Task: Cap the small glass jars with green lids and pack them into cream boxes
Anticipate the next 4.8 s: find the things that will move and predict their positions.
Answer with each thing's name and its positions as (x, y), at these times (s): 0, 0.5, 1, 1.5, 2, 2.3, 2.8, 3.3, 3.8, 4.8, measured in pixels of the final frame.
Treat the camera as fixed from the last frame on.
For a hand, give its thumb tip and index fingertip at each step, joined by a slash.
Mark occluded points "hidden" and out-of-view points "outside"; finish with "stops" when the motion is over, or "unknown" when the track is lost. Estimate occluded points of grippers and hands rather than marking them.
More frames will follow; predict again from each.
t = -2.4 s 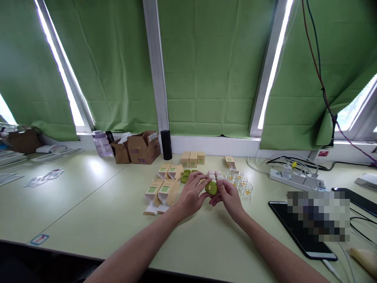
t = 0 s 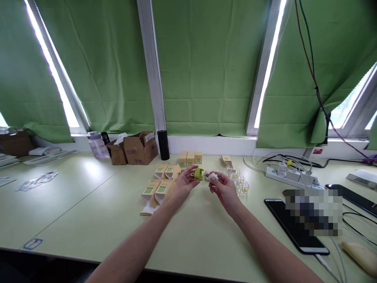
green lid: (199, 174) (200, 178) (202, 181) (204, 183) (204, 182) (202, 181) stops
small white jar: (213, 178) (209, 179) (209, 182) (209, 183) (208, 181) (206, 179) (205, 183) stops
left hand: (201, 181)/(198, 167) (203, 187)/(200, 173) (202, 188)/(204, 176) (204, 191)/(204, 177) (208, 189)/(204, 178) (203, 180)/(204, 176) (202, 182)/(203, 186) (207, 182)/(210, 177) (206, 180)/(208, 177) (208, 183)/(209, 182)
right hand: (211, 178)/(211, 174) (209, 180)/(209, 176) (208, 181)/(206, 179) (208, 180)/(206, 182) (207, 180)/(205, 183) (210, 177)/(207, 186) (207, 188)/(204, 179) (209, 187)/(203, 178) (210, 189)/(202, 177) (206, 189)/(201, 177)

